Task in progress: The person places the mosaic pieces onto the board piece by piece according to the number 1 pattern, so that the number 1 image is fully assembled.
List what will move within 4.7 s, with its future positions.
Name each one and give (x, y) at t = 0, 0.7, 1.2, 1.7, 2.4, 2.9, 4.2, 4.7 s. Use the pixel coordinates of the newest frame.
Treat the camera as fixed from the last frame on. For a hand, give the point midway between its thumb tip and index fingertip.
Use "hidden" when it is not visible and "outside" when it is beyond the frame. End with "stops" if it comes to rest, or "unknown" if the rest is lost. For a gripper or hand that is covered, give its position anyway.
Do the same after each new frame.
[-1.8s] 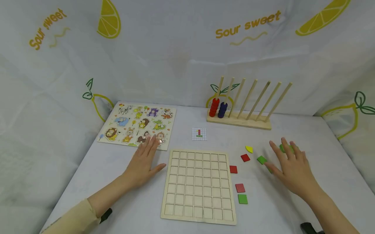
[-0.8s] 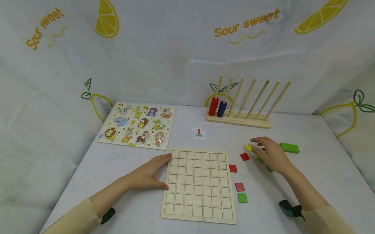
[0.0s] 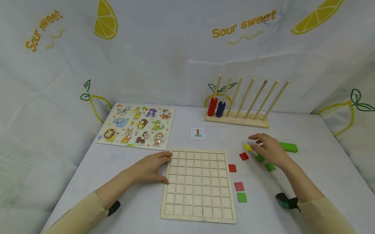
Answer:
yellow quarter-circle mosaic tile: (247, 148) (247, 148) (248, 147) (247, 147) (233, 141) (214, 144) (194, 152) (190, 160)
right hand: (255, 143) (251, 148) (253, 149) (253, 149) (238, 143) (217, 143) (199, 152) (194, 160)

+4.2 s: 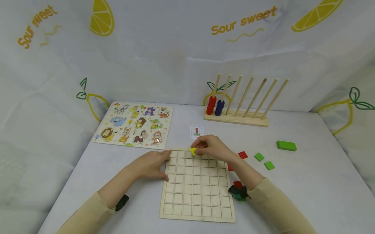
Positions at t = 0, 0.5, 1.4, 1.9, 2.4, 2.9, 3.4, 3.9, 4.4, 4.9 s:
yellow quarter-circle mosaic tile: (193, 151) (189, 159) stops
right hand: (198, 151) (193, 159) (191, 162) (191, 161) (191, 162) (192, 162) (192, 162) (192, 162) (201, 152) (230, 140)

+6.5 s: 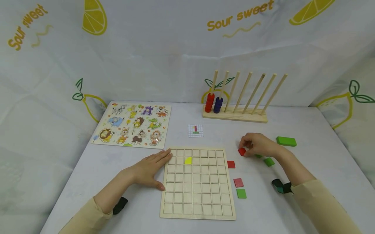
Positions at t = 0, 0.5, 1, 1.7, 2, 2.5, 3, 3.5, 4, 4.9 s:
red square mosaic tile: (242, 151) (242, 150) (233, 145) (214, 143) (206, 143) (196, 155) (196, 160) stops
right hand: (248, 153) (247, 151) (237, 144) (218, 144) (210, 143) (200, 154) (200, 159) (201, 160) (201, 160) (214, 151)

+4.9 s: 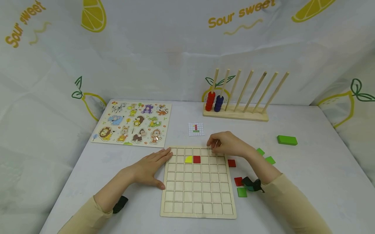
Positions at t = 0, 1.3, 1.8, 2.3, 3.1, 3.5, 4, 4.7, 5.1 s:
red square mosaic tile: (232, 163) (232, 163) (232, 162) (233, 162) (219, 153) (207, 154) (196, 159) (197, 168) (197, 168)
right hand: (215, 150) (236, 164) (238, 164) (239, 162) (223, 152) (210, 153) (199, 158) (201, 166) (201, 166)

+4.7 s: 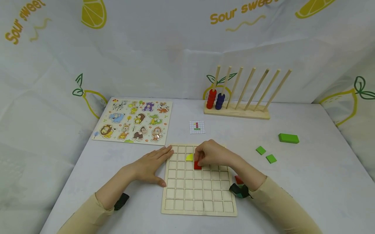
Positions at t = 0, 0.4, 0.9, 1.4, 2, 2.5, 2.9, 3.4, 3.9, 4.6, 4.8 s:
red square mosaic tile: (238, 181) (238, 181) (238, 181) (238, 181) (238, 181) (238, 181) (238, 181) (240, 177) (241, 173) (221, 160) (210, 160)
right hand: (202, 165) (202, 164) (201, 161) (216, 158) (239, 168) (245, 179) (243, 182) (245, 180) (247, 176) (223, 160) (214, 158)

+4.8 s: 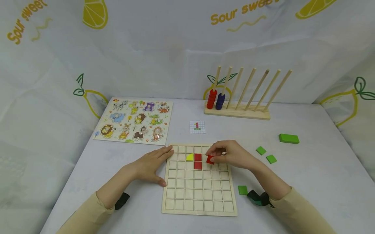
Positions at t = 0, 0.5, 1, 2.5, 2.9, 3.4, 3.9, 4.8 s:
red square mosaic tile: (210, 160) (198, 165) (199, 172) stops
green square mosaic tile: (261, 150) (261, 150) (261, 150) (261, 150) (261, 150) (261, 150) (260, 151) (248, 146)
right hand: (214, 158) (202, 164) (203, 171) (220, 153) (253, 141) (263, 147) (266, 151) (252, 148)

